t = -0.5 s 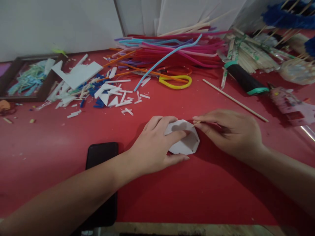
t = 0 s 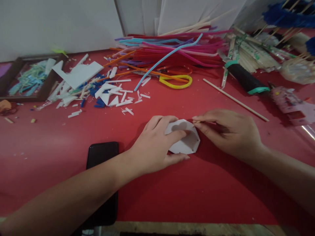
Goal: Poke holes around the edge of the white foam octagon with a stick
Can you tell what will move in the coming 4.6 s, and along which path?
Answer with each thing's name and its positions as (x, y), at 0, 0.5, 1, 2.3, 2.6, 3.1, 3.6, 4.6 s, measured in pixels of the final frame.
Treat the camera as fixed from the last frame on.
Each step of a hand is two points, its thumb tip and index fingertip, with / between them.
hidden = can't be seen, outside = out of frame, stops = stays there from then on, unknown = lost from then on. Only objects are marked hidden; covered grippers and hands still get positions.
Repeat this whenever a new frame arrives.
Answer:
white foam octagon: (183, 136) (183, 136) (183, 136) (183, 136) (183, 136) (182, 136) (183, 136) (180, 129)
left hand: (189, 157)/(186, 133) (188, 157)/(186, 133) (189, 158)/(186, 133) (189, 157)/(187, 133) (189, 157)/(188, 132) (189, 157)/(188, 132) (190, 158)/(188, 133) (177, 146)/(180, 123)

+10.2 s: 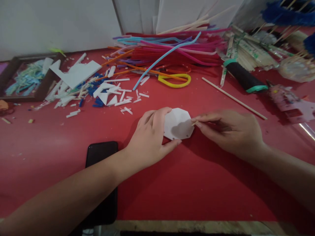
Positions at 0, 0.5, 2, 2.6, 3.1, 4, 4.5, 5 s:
white foam octagon: (178, 124) (178, 124) (178, 124) (179, 125) (179, 127) (183, 132) stops
left hand: (179, 141)/(172, 113) (179, 141)/(172, 113) (179, 141)/(173, 113) (183, 143)/(181, 112) (179, 144)/(186, 131) (183, 148)/(187, 133) stops

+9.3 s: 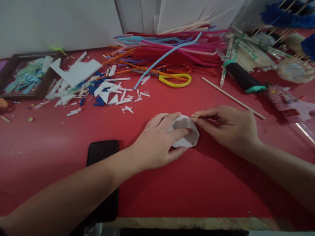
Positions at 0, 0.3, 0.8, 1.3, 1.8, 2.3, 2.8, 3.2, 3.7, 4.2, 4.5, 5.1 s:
white foam octagon: (183, 131) (183, 131) (184, 132) (184, 133) (184, 132) (184, 132) (176, 128) (178, 128) stops
short wooden stick: (198, 116) (198, 117) (197, 117) (197, 118) (195, 117) (196, 118) (194, 126) (202, 118) (197, 123) stops
left hand: (185, 148)/(188, 132) (186, 148)/(188, 132) (188, 151)/(189, 113) (184, 148)/(182, 96) (184, 148)/(184, 99) (190, 151)/(185, 102) (187, 145)/(181, 105) (180, 144)/(182, 102) (181, 142)/(177, 103) (180, 142)/(177, 106) (182, 143)/(176, 106) (182, 144)/(175, 108)
right hand: (195, 118)/(193, 119) (196, 118)/(193, 118) (196, 118)/(192, 119) (196, 119)/(192, 119) (196, 118)/(189, 120) (193, 119)/(191, 121) (191, 129)/(188, 130) (199, 120)/(197, 119) (195, 124)/(190, 122) (195, 125)/(191, 125) stops

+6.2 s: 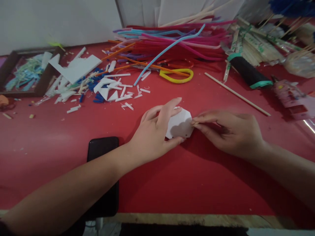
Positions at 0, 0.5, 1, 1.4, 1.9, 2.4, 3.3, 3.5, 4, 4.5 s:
white foam octagon: (178, 123) (178, 123) (178, 123) (179, 123) (179, 124) (181, 129) stops
short wooden stick: (198, 123) (198, 123) (198, 123) (197, 124) (205, 118) (200, 115) stops
left hand: (183, 139)/(184, 105) (184, 139)/(184, 105) (185, 140)/(184, 104) (182, 139)/(183, 105) (184, 141)/(183, 103) (189, 148)/(185, 107) (189, 148)/(182, 103) (188, 148)/(181, 104) stops
right hand: (197, 124)/(191, 126) (197, 124)/(192, 125) (197, 125)/(192, 126) (197, 124)/(190, 127) (201, 121)/(198, 120) (199, 115)/(195, 116) (197, 117)/(192, 117) (197, 118)/(192, 119) stops

